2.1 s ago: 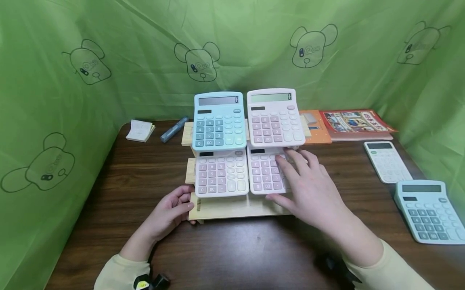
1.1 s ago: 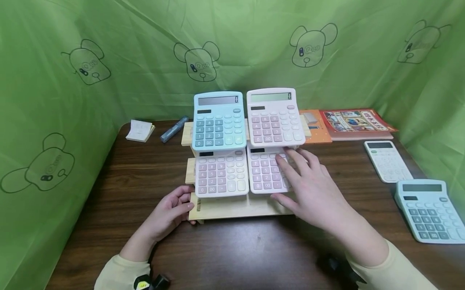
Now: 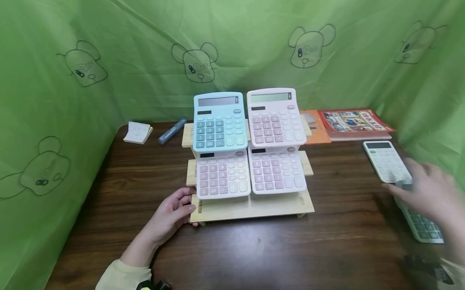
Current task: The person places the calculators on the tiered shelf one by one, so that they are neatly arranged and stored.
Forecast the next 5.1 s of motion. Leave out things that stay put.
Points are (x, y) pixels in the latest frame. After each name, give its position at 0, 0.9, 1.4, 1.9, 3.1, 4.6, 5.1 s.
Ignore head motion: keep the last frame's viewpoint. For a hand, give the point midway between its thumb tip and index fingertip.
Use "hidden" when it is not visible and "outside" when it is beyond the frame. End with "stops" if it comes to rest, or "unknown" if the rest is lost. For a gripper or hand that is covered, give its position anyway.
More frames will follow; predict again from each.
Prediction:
light blue calculator: (427, 213) (368, 220) (309, 224) (287, 223) (254, 220) (237, 217) (232, 214)
right hand: (398, 171) (361, 209) (303, 225) (280, 226) (269, 232) (256, 229) (248, 228)

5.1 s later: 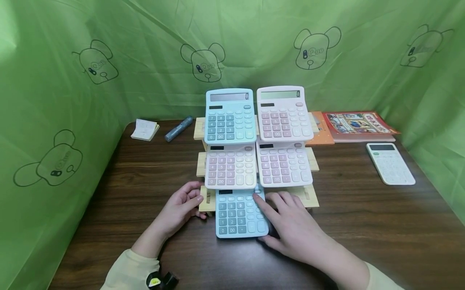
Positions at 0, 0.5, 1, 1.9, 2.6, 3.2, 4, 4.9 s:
slim white calculator: (391, 164) (391, 164) (391, 164) (391, 164) (391, 164) (391, 164) (386, 160) (364, 173)
right hand: (256, 218) (254, 217) (253, 220) (247, 220) (290, 223) (387, 166) (392, 171) (371, 183)

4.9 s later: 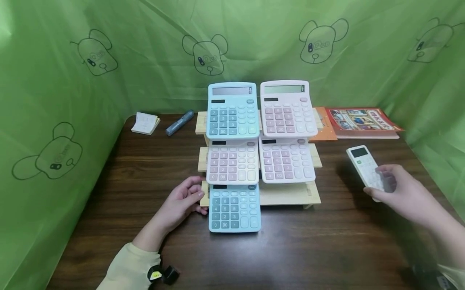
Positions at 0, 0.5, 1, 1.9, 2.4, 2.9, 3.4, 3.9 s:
slim white calculator: (369, 172) (348, 211) (324, 214) (305, 202) (299, 202) (293, 199) (293, 196) hidden
right hand: (374, 181) (353, 222) (333, 225) (306, 212) (300, 215) (301, 216) (297, 214) unknown

